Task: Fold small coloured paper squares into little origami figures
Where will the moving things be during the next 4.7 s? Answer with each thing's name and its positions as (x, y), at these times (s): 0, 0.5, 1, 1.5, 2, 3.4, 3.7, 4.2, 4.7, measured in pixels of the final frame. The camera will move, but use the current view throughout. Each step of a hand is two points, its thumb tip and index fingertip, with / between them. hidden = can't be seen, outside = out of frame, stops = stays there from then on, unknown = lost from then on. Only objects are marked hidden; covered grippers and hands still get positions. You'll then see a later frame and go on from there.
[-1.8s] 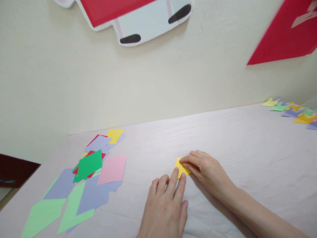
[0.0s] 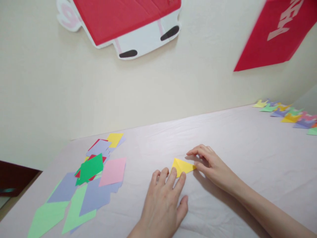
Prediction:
yellow origami paper: (181, 167) (182, 167) (179, 168) (180, 174) (183, 179) (179, 172) stops
left hand: (186, 195)/(186, 175) (182, 193)/(179, 180) (161, 196)/(162, 189) (178, 192)/(180, 163) (189, 202)/(182, 177) (197, 221)/(181, 181) stops
right hand: (198, 165)/(187, 158) (189, 168)/(183, 163) (188, 169)/(182, 162) (191, 170)/(187, 175) (195, 180)/(185, 183) (182, 164)/(181, 167) stops

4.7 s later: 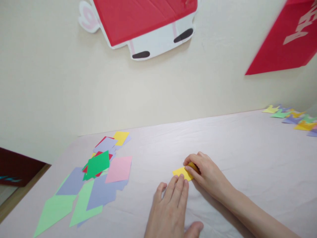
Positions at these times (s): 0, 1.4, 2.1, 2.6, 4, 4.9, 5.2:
yellow origami paper: (184, 174) (189, 180) (188, 181) (190, 180) (191, 181) (199, 187) (197, 180)
left hand: (203, 224)/(188, 183) (206, 225)/(192, 193) (206, 221)/(191, 191) (205, 220)/(191, 192) (182, 192)/(182, 172) (184, 183)/(195, 183) (185, 173)/(195, 169)
right hand: (188, 166)/(186, 168) (196, 174)/(192, 168) (194, 173)/(191, 177) (196, 184)/(191, 177) (211, 181)/(194, 173) (226, 188)/(202, 176) (206, 181)/(199, 173)

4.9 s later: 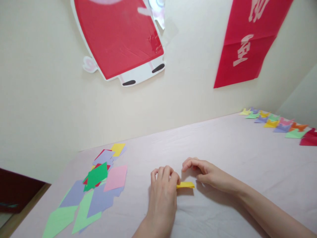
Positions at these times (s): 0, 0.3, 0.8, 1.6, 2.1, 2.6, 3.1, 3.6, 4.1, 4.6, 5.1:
yellow origami paper: (184, 185) (181, 179) (177, 176) (181, 176) (183, 177) (181, 172) stops
left hand: (171, 184)/(180, 182) (171, 174)/(179, 169) (173, 174)/(177, 173) (172, 177)/(175, 181) (177, 190)/(179, 190) (179, 191)/(179, 173) (193, 208)/(182, 179) stops
right hand: (204, 183)/(185, 175) (188, 179)/(183, 173) (178, 179)/(180, 176) (186, 170)/(179, 167) (199, 175)/(187, 180) (183, 168)/(184, 171) stops

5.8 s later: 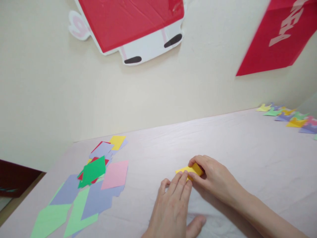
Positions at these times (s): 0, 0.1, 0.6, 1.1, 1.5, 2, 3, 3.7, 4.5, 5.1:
yellow origami paper: (189, 171) (189, 172) (189, 173) (190, 173) (190, 173) (188, 174) (188, 173) (192, 172) (182, 182) (186, 181)
left hand: (207, 219)/(191, 182) (207, 220)/(191, 182) (207, 220)/(192, 186) (210, 216)/(198, 184) (206, 215)/(194, 192) (194, 213)/(183, 196) (183, 183)/(179, 168) (188, 178)/(186, 177) (184, 171)/(176, 160) (183, 175)/(185, 178)
right hand: (192, 171)/(191, 169) (194, 175)/(191, 169) (204, 177)/(192, 169) (198, 172)/(192, 169) (195, 172)/(192, 168) (197, 173)/(193, 168) (194, 167)/(189, 161) (201, 163)/(201, 166) (191, 177)/(187, 182) (192, 174)/(194, 175)

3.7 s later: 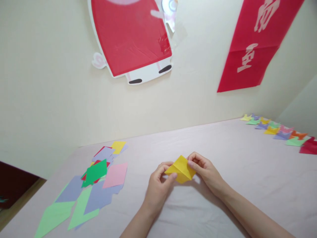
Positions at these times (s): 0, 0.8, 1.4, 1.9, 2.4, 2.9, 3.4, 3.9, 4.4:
yellow origami paper: (181, 170) (172, 178) (175, 177) (175, 178) (175, 178) (174, 177) (176, 176) (176, 166) (179, 165)
left hand: (177, 175)/(176, 175) (173, 168)/(168, 161) (173, 172)/(174, 175) (172, 172)/(173, 175) (172, 171)/(173, 175) (170, 169)/(171, 173) (170, 170)/(170, 173) (174, 170)/(174, 176) (175, 175)/(178, 177)
right hand: (187, 162)/(189, 166) (180, 174)/(176, 178) (180, 171)/(182, 172) (179, 171)/(179, 176) (179, 172)/(180, 178) (182, 169)/(181, 175) (181, 170)/(183, 176) (178, 174)/(180, 182) (182, 170)/(178, 169)

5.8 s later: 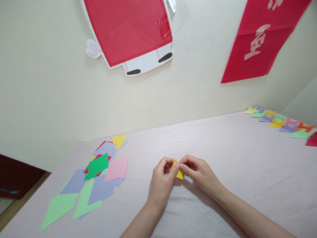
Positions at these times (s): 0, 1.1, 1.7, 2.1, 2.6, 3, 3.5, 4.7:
yellow origami paper: (178, 171) (183, 161) (179, 160) (179, 163) (180, 164) (181, 166) (178, 166) (173, 171)
left hand: (178, 165)/(178, 168) (181, 167)/(181, 169) (174, 165)/(174, 166) (176, 166)/(177, 167) (178, 166)/(179, 170) (176, 165)/(177, 172) (175, 163)/(175, 168) (171, 160)/(172, 167)
right hand: (178, 165)/(180, 170) (184, 156)/(186, 160) (183, 163)/(182, 158) (181, 165)/(180, 166) (179, 165)/(180, 168) (180, 164)/(181, 159) (178, 164)/(184, 171) (177, 166)/(179, 173)

